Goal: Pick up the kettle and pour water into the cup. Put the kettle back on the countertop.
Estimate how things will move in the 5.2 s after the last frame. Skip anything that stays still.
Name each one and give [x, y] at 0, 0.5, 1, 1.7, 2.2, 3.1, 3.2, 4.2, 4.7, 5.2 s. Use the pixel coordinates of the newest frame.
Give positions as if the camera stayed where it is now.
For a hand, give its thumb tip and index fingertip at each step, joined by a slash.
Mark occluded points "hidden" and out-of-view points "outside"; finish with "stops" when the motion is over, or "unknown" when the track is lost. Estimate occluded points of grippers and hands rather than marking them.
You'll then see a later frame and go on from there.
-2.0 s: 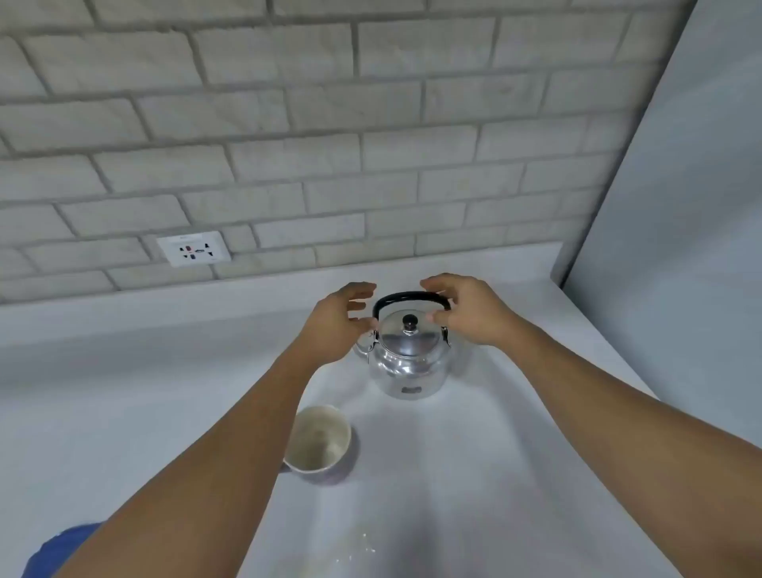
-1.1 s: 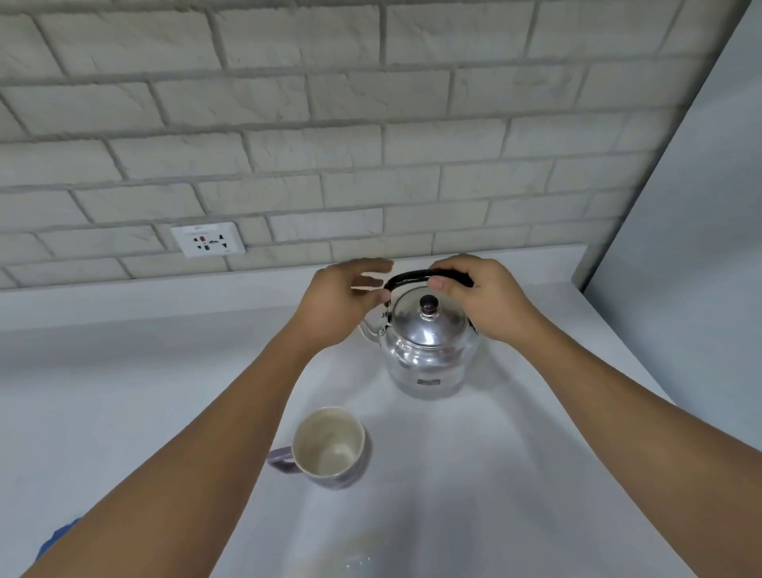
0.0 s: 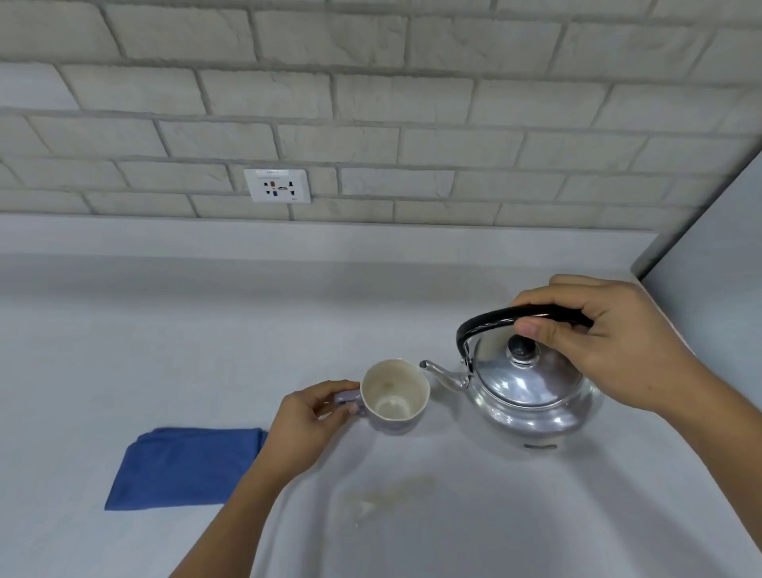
silver kettle with black handle: [530, 386] [524, 396] [530, 394] [533, 387] [529, 384] [531, 392] [532, 397] [530, 373] [510, 335] [494, 333]
left hand: [353, 406]/[360, 388] [349, 401]/[359, 386] [350, 402]/[358, 388] [350, 401]/[358, 387] [350, 400]/[360, 384] [348, 403]/[358, 388] [349, 402]/[359, 389] [447, 330]/[451, 312] [484, 292]/[489, 277] [473, 293]/[477, 282]
right hand: [521, 325]/[508, 317] [489, 343]/[478, 345] [479, 342]/[472, 345] [470, 341]/[466, 346] [462, 342]/[459, 348] [487, 339]/[480, 342] [500, 340]/[490, 341] [539, 315]/[535, 305] [534, 275]/[529, 267] [520, 279]/[512, 277]

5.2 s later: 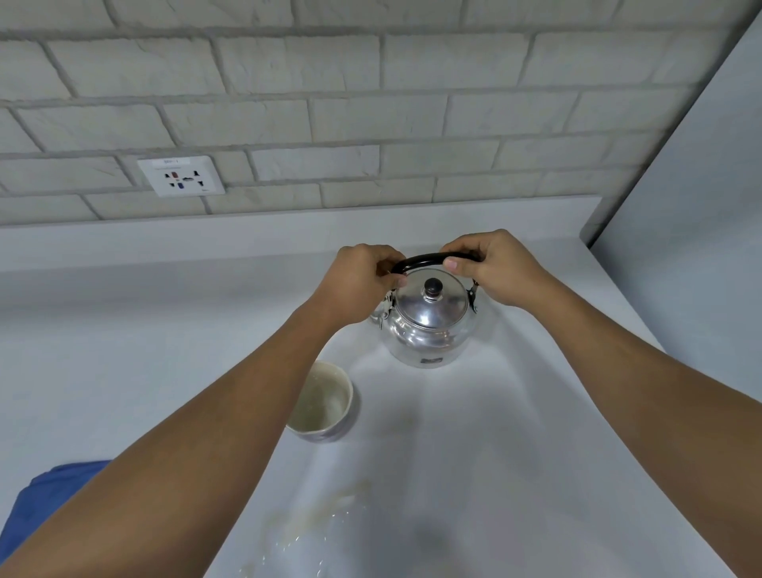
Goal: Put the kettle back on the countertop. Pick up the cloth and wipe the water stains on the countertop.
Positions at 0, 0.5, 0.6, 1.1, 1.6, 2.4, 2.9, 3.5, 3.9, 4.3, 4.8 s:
blue cloth: [48, 498] [48, 498] [48, 498] [48, 498] [48, 498] [26, 548] outside outside outside [388, 512] outside
left hand: [399, 280]/[403, 268] [399, 283]/[401, 263] [394, 285]/[394, 256] [199, 388]/[203, 367] [71, 505]/[81, 464] [34, 515]/[57, 500] [138, 560]/[138, 563] outside/[352, 572] [186, 532]/[207, 480] [170, 539]/[187, 480] [170, 540]/[187, 480]
right hand: [446, 261]/[438, 260] [444, 265]/[434, 255] [437, 266]/[426, 244] [264, 369]/[248, 349] [149, 486]/[160, 440] [149, 488]/[148, 489] [244, 518]/[224, 510] [428, 520]/[403, 502] [351, 557]/[415, 510] [394, 500]/[423, 452] outside/[373, 525]

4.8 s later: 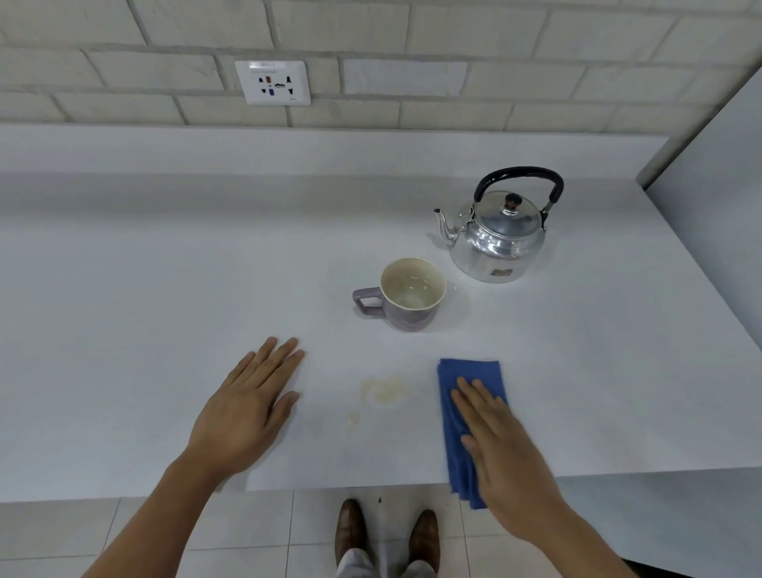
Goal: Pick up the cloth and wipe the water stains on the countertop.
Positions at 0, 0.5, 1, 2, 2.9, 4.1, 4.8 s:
blue cloth: [467, 423] [403, 408] [403, 392] [324, 427] [364, 427] [424, 428] [311, 370]
left hand: [291, 389]/[297, 348] [292, 388]/[296, 349] [291, 389]/[296, 349] [258, 390]/[274, 352] [258, 393]/[271, 346] [377, 398]/[377, 393] [261, 365]/[258, 358]
right hand: [467, 433]/[459, 390] [389, 419]/[393, 373] [391, 398]/[392, 356] [330, 451]/[304, 412] [380, 448]/[346, 424] [469, 434]/[475, 439] [364, 356]/[357, 345]

